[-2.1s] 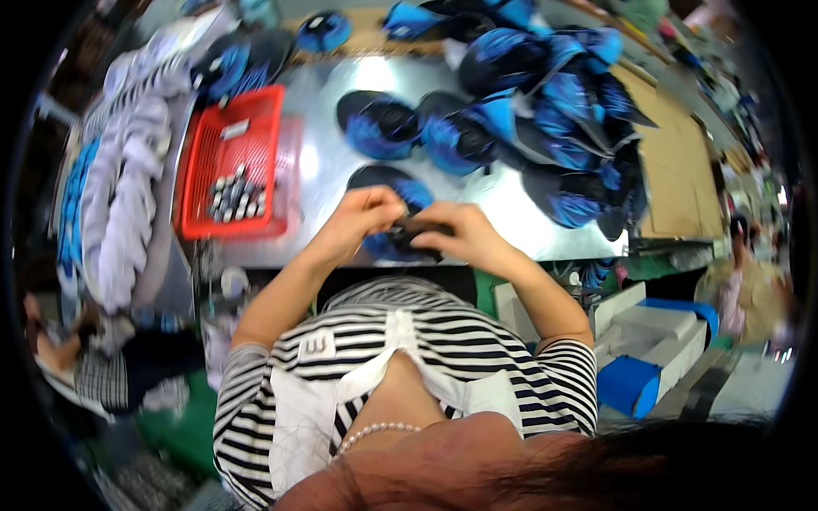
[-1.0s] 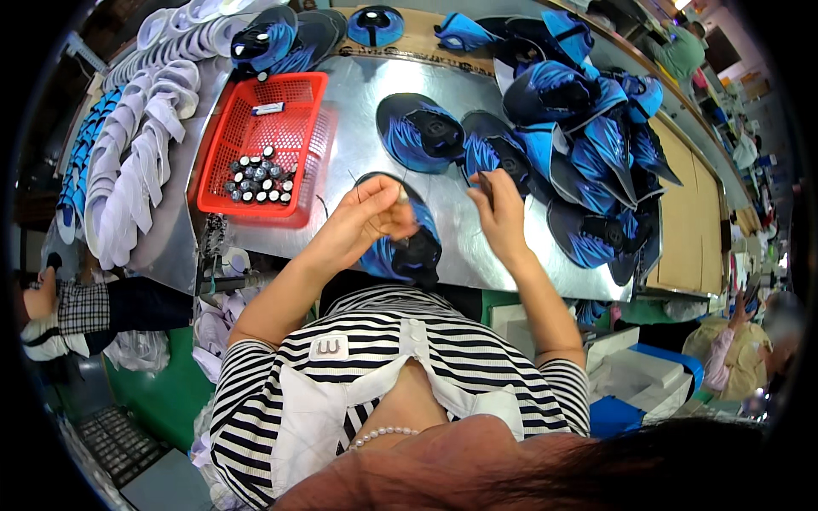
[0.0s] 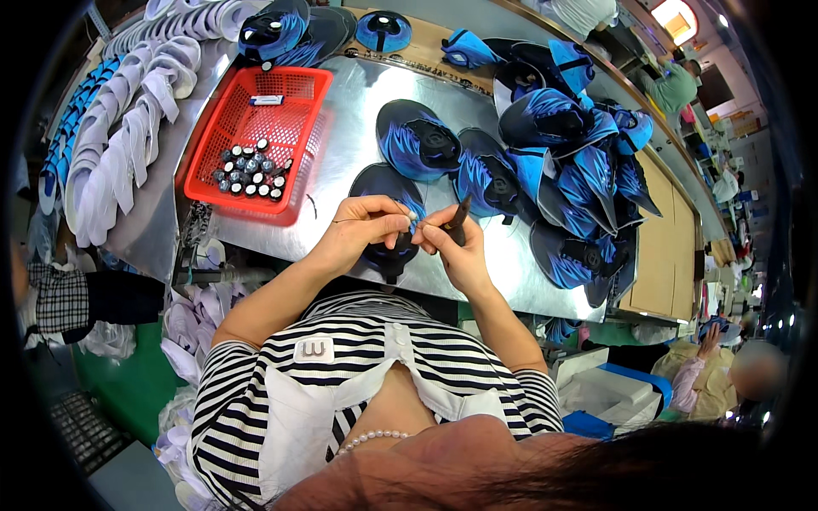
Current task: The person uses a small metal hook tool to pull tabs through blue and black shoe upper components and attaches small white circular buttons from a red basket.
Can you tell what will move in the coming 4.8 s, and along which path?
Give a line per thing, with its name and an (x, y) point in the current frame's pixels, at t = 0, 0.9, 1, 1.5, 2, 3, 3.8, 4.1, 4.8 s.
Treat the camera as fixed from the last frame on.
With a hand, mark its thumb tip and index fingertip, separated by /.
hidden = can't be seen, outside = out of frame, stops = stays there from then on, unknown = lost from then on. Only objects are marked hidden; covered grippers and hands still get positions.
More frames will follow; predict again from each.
small dark metal hook tool: (459, 220) (440, 231) (441, 226) (481, 168) (473, 184) (460, 209) (458, 210) (454, 224) (430, 234)
blue and black shoe upper: (387, 220) (387, 220) (387, 220) (362, 190) outside stops
blue and black shoe upper: (487, 172) (487, 172) (487, 172) (483, 171) (433, 141) stops
small round white and black button: hidden hidden hidden hidden hidden hidden (384, 203) (390, 202) (409, 227)
left hand: (403, 220)/(410, 218) (415, 228)/(410, 225) (413, 223)/(408, 224) (357, 149)/(357, 149) (362, 27)/(372, 9) (270, 145)/(266, 137) (380, 207)/(387, 192) (385, 206)/(392, 189) (398, 238)/(404, 191)
right hand: (427, 230)/(426, 229) (433, 247)/(434, 207) (440, 238)/(441, 209) (476, 177)/(478, 159) (452, 127)/(455, 109) (467, 195)/(449, 194) (423, 208)/(422, 205) (424, 223)/(426, 223) (417, 232)/(422, 219)

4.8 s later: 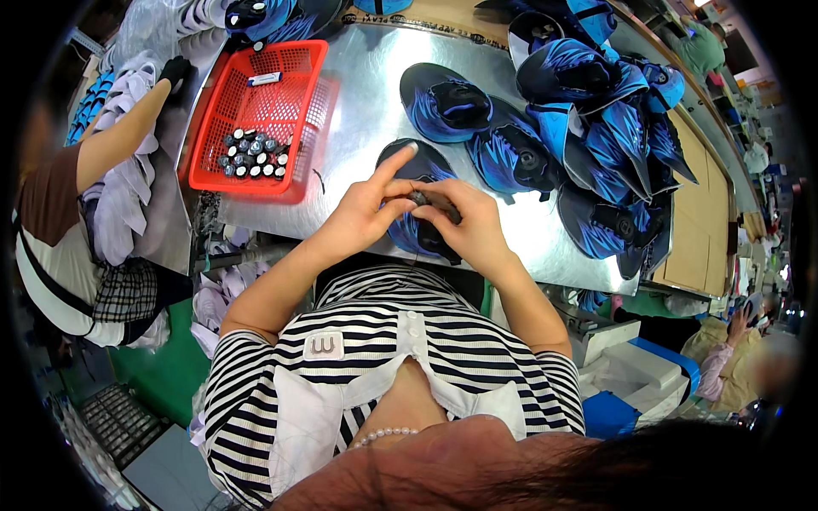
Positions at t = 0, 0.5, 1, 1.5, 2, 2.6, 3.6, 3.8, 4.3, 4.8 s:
small dark metal hook tool: (441, 204) (470, 172) (491, 174) (478, 180) (503, 169) (466, 220) (459, 215) (468, 220) (465, 207) (475, 191)
blue and black shoe upper: (419, 201) (419, 201) (419, 201) (419, 201) (419, 201) (419, 201) (419, 201) (419, 201) (419, 201) (415, 217)
small round white and black button: (418, 198) (430, 170) (455, 176) (434, 198) (471, 191) hidden hidden hidden hidden hidden
left hand: (408, 211)/(410, 158) (413, 172)/(418, 168) (428, 200)/(422, 209) (430, 210)/(435, 200) (396, 171)/(404, 181) (427, 191)/(428, 197) (434, 200)/(431, 204) (436, 204)/(432, 208) (436, 202)/(430, 205) (414, 190)/(416, 206)
right hand: (427, 203)/(432, 188) (440, 176)/(439, 170) (466, 178)/(459, 172) (447, 198)/(446, 188) (487, 170)/(477, 179) (481, 205)/(479, 190) (465, 234)/(468, 204) (457, 241)/(453, 204) (462, 227)/(462, 187) (491, 192)/(494, 187)

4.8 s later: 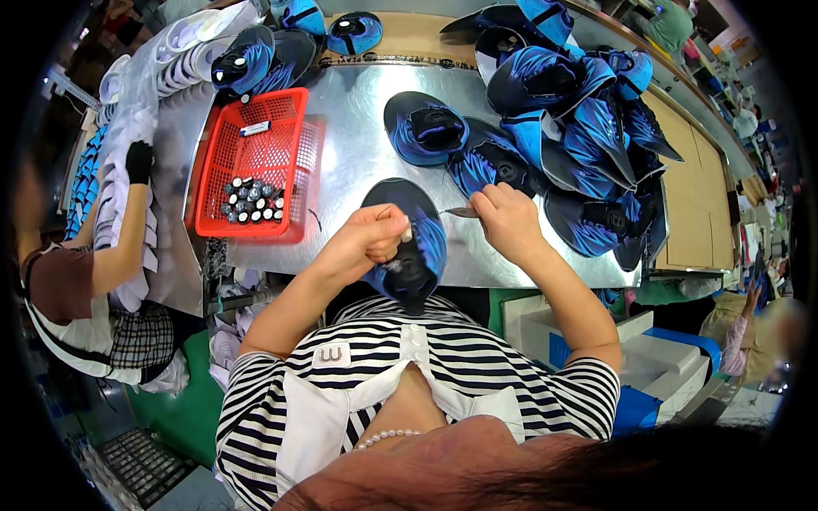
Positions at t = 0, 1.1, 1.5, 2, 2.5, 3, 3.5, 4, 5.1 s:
small dark metal hook tool: (461, 212) (440, 219) (431, 221) (454, 218) (449, 233) (449, 221) (512, 190) (510, 189) (451, 181)
blue and black shoe upper: (404, 243) (381, 219) (389, 219) (389, 219) (389, 219) (389, 219) (356, 121) (375, 39) (375, 39)
blue and black shoe upper: (426, 128) (426, 128) (426, 128) (426, 128) (426, 128) (426, 128) (426, 128) (411, 131) (385, 206)
blue and black shoe upper: (496, 161) (496, 161) (496, 161) (496, 161) (496, 161) (496, 161) (493, 168) (482, 170) (459, 175)
left hand: (400, 218)/(404, 233) (400, 211)/(406, 212) (411, 222)/(418, 221) (404, 230)/(411, 227) (411, 219)/(413, 223) (414, 223)/(410, 226) (369, 127)/(371, 117) (440, 180)/(455, 147) (386, 192)/(386, 179)
right hand: (477, 210)/(479, 205) (452, 199)/(441, 191) (439, 221)/(422, 207) (426, 230)/(425, 228) (433, 253)/(426, 222) (443, 234)/(439, 202) (512, 193)/(511, 180) (512, 199)/(513, 182) (415, 191)/(411, 189)

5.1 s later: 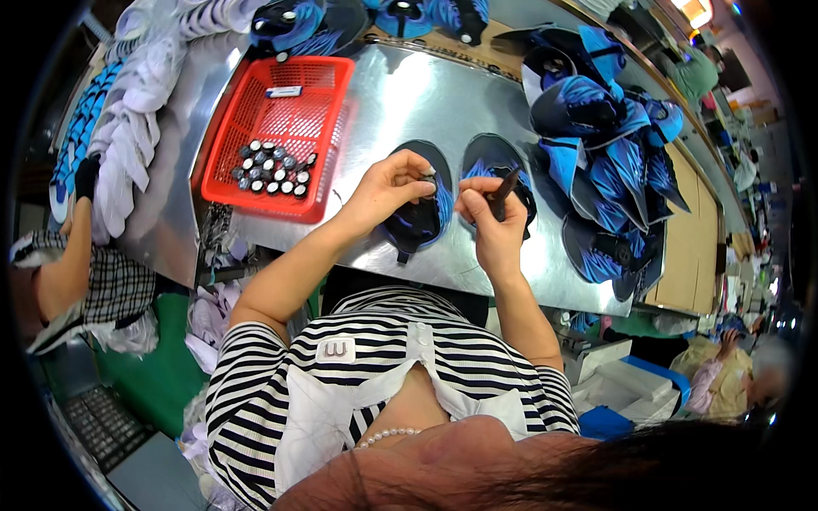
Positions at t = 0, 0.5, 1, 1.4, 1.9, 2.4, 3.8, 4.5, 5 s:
small dark metal hook tool: (504, 193) (487, 201) (470, 203) (462, 209) (460, 210) (457, 212) (494, 183) (468, 198) (485, 166)
small round white and black button: (426, 180) (421, 189) (412, 188) (412, 189) (410, 187) (409, 188) (460, 179) (435, 196) hidden
left hand: (430, 188)/(430, 174) (421, 196)/(431, 174) (414, 199)/(424, 171) (413, 198)/(422, 169) (410, 197)/(418, 166) (410, 195)/(415, 167) (432, 197)/(418, 205) (428, 204)/(430, 201) (411, 204)/(417, 196)
right hand: (466, 194)/(461, 191) (454, 209)/(451, 211) (443, 208)/(443, 211) (442, 210)/(446, 209) (443, 210)/(447, 208) (443, 211)/(447, 209) (472, 185)/(465, 178) (444, 203)/(441, 196) (457, 168)/(455, 177)

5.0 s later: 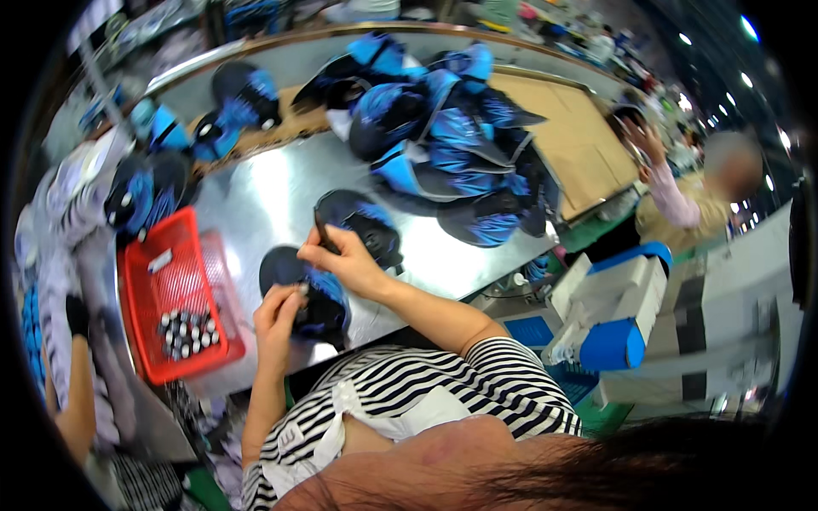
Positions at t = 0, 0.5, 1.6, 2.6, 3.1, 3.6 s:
small dark metal hook tool: (325, 234) (353, 236) (360, 294) (358, 289) stops
blue and black shoe upper: (307, 294) (307, 294) (307, 294) (318, 306) (317, 298) (317, 298)
left hand: (294, 300)/(296, 289) (319, 289)/(318, 283) (328, 297)/(329, 301) (297, 275)/(310, 277) (315, 292)/(317, 290) (314, 295)/(319, 294)
right hand: (303, 252)/(308, 258) (334, 246)/(331, 252) (359, 313)/(344, 294) (330, 301)/(315, 293) (356, 269)/(335, 261) (338, 293)/(335, 284)

